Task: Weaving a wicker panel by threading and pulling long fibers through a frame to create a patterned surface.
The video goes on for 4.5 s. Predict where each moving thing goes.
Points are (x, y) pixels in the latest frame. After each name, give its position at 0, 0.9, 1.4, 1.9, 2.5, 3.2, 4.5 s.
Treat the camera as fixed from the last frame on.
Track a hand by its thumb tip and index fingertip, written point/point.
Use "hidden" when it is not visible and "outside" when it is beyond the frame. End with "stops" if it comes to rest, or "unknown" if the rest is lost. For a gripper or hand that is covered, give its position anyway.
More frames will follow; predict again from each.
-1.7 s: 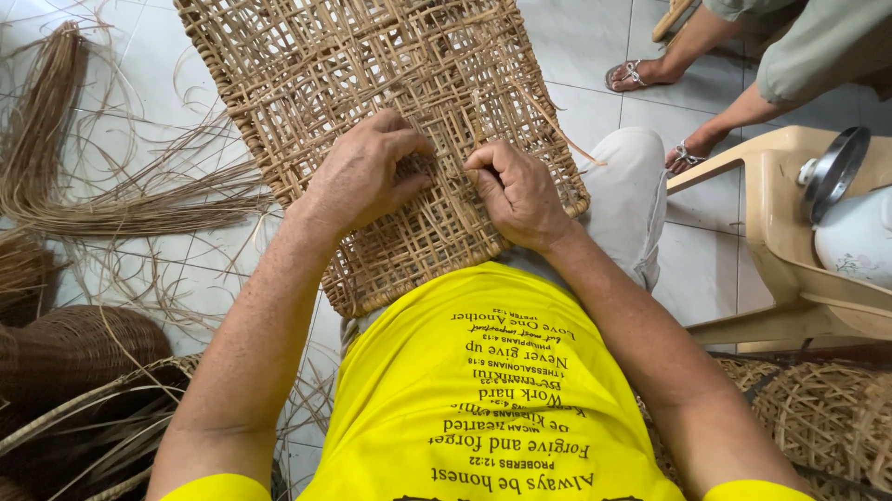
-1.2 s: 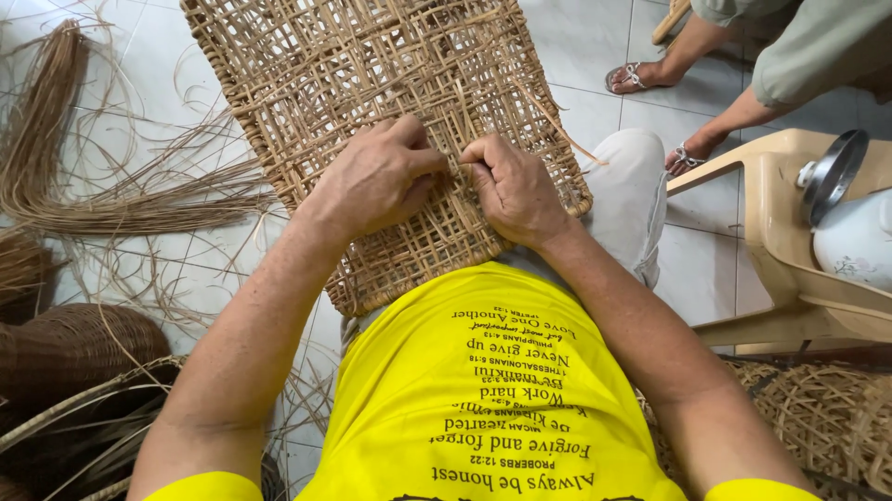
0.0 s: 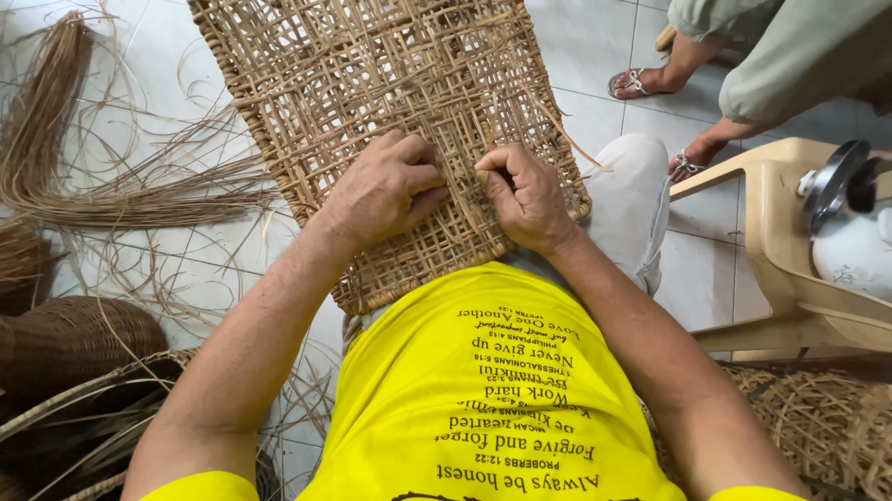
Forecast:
short wicker strand: (467, 160) (468, 144) (459, 121) (462, 121) (456, 179) (456, 186) (456, 167)
left hand: (441, 195)/(431, 192) (446, 197)/(434, 198) (446, 198)/(437, 195) (445, 199)/(439, 193) (441, 208)/(442, 197) (442, 206)/(442, 195) (442, 187)/(439, 158)
right hand: (484, 169)/(477, 168) (478, 168)/(473, 169) (471, 158)/(466, 160) (475, 154)/(470, 162) (477, 183)/(457, 176) (466, 195)/(461, 192) (483, 175)/(462, 170)

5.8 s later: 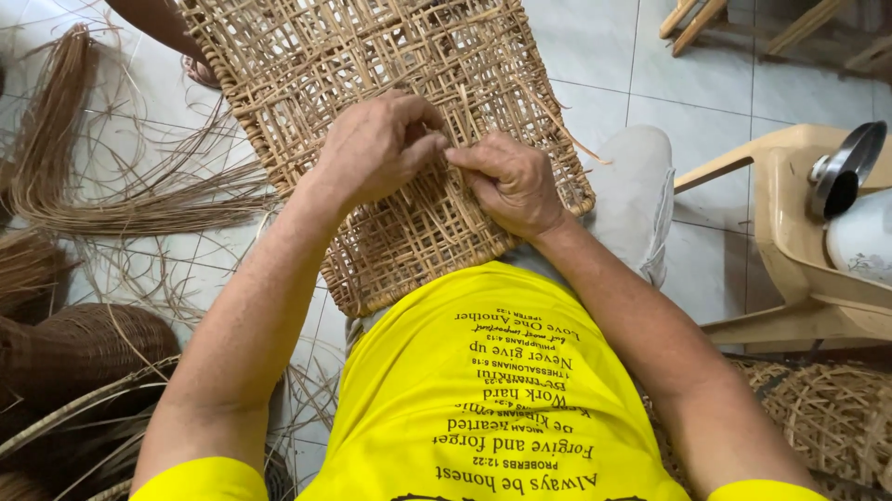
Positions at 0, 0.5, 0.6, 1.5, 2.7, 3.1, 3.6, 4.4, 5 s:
square woven wicker frame: (387, 122) (387, 124) (390, 125) (393, 120) (425, 65) (438, 175) (432, 160) (414, 164) (403, 80)
short wicker strand: (446, 146) (440, 121) (439, 123) hidden hidden hidden hidden hidden hidden
left hand: (442, 140)/(435, 134) (433, 106)/(414, 115) (432, 106)/(414, 114) (272, 247)/(226, 214) unknown
right hand: (461, 166)/(448, 155) (481, 163)/(462, 152) (483, 163)/(465, 154) (560, 147)/(542, 140) (651, 238)/(559, 269) (579, 234)/(549, 266) (649, 188)/(613, 157) (593, 168)/(572, 150) (614, 124)/(595, 101)

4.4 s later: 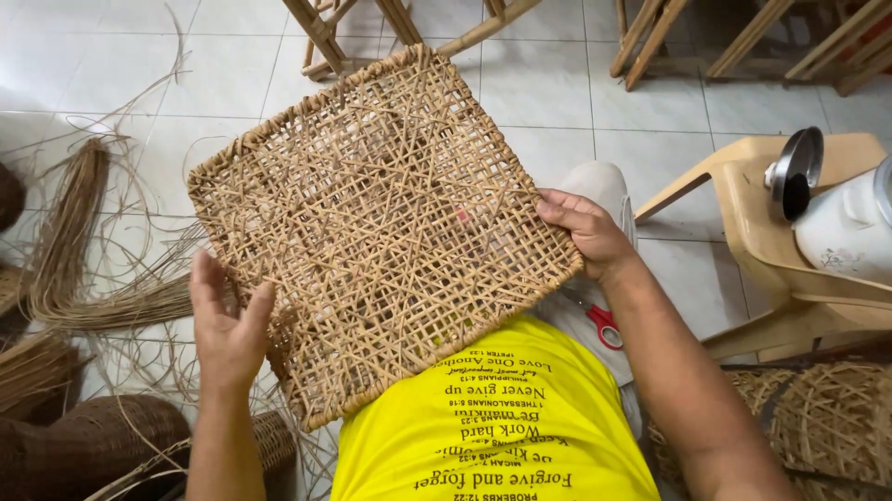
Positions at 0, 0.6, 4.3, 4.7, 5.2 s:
square woven wicker frame: (386, 225) (362, 158) (396, 188) stops
long wicker strand: hidden hidden (639, 265) (767, 219) (577, 277)
left hand: (270, 285)/(203, 252) (237, 221)/(224, 203) (134, 290)/(155, 287) unknown
right hand: (546, 207)/(526, 194) (552, 170)/(533, 152) (744, 179)/(717, 213) outside (446, 325)/(443, 337)

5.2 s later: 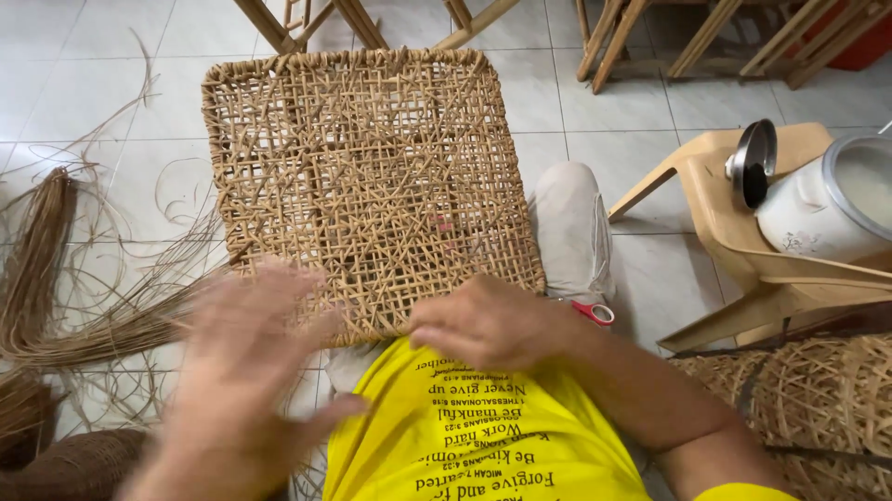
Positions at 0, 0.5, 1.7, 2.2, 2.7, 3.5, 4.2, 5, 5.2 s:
red-handled scissors: (585, 309) hidden (572, 312) (598, 324) (492, 303) (515, 317) (526, 316) (532, 325) (573, 292)
long wicker strand: (547, 273) (407, 328) (455, 252) (459, 254) (472, 273) (478, 273) (504, 294) (514, 299) (498, 298)
left hand: (331, 383)/(300, 299) (316, 369)/(307, 369) (434, 275)/(434, 293) (450, 264)/(445, 287) (472, 281)/(469, 297) (473, 282)/(470, 298) (501, 297)/(486, 317) (506, 304)/(518, 301) (478, 302)/(499, 301)
right hand: (423, 329)/(422, 343) (498, 307)/(493, 320) (583, 333)/(591, 324) (591, 343)/(588, 331) (489, 341)/(491, 327) (523, 367)/(497, 335) (524, 351)/(530, 355) (518, 357)/(539, 355) (547, 325)/(551, 337)

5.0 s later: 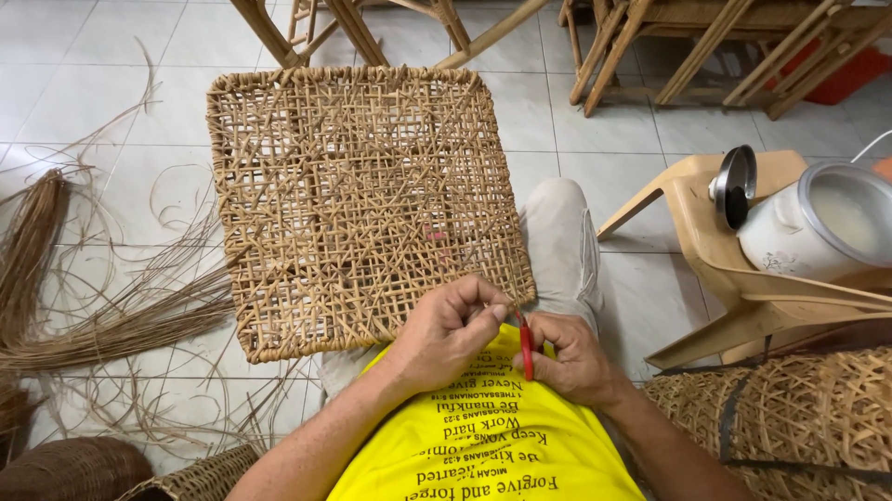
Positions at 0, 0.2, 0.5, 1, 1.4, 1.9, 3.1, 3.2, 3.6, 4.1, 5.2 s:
square woven wicker frame: (367, 206) (367, 206) (367, 206) (367, 206) (367, 206) (367, 206) (367, 206) (367, 206) (367, 206) (370, 210) (334, 213)
red-handled scissors: (524, 331) (563, 301) (563, 325) (550, 332) stops
long wicker strand: (507, 306) (493, 304) (383, 336) (271, 417) (479, 359) (480, 355) (362, 345) (332, 301) (633, 85) (547, 121) (515, 104)
left hand: (499, 310)/(511, 308) (474, 308)/(493, 308) (356, 352)/(381, 340) (430, 378)/(427, 361) (454, 382)/(453, 362) (424, 387)/(425, 375) (265, 370)/(282, 341) (151, 324)/(175, 298) unknown
right hand: (510, 364)/(530, 363) (538, 334)/(542, 346) (573, 349)/(595, 369) (562, 334)/(559, 339) (517, 351)/(517, 361) (546, 342)/(530, 329) (451, 334)/(451, 350) (486, 282)/(478, 298) (622, 134)/(621, 131) (522, 146)/(519, 149) (499, 141)/(499, 146)

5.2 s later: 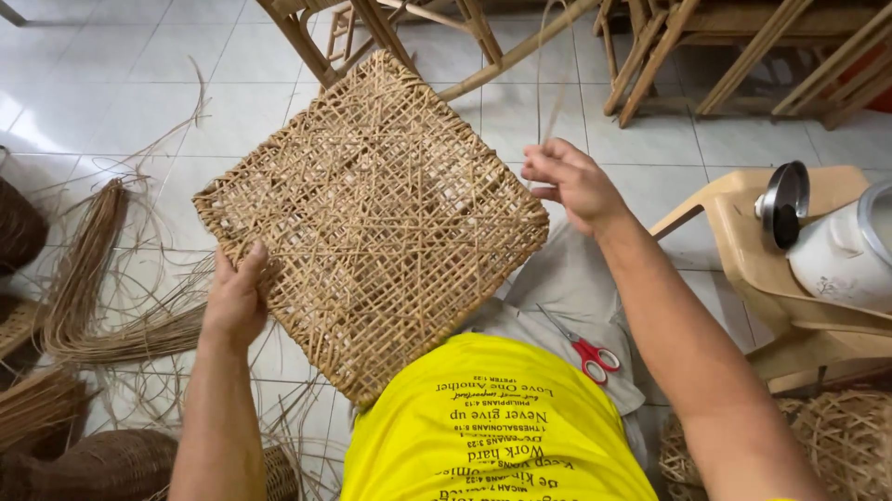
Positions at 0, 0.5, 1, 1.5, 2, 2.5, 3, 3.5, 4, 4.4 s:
square woven wicker frame: (371, 223) (374, 205) (397, 209) (393, 212) (382, 204) (381, 205) (374, 225) (386, 222) (390, 213) (394, 212)
long wicker strand: (552, 118) (538, 154) (539, 217) (539, 199) (525, 256) (573, 247) (579, 264) (563, 219) (557, 198) (563, 214)
left hand: (270, 242)/(236, 244) (290, 280)/(278, 264) (310, 254)/(268, 216) (340, 340)/(342, 327) (281, 263)/(276, 251) (345, 302)/(327, 287) (347, 342)/(333, 316) (343, 351)/(327, 324) (362, 333)/(348, 306) (358, 332)/(349, 309)
right hand: (534, 155)/(535, 160) (527, 199)/(521, 208) (522, 259)/(518, 265) (517, 223)/(510, 225) (481, 284)/(477, 283) (533, 258)/(532, 250) (527, 274)/(527, 264) (516, 229)/(515, 224) (527, 204)/(527, 199) (534, 219)/(534, 214)

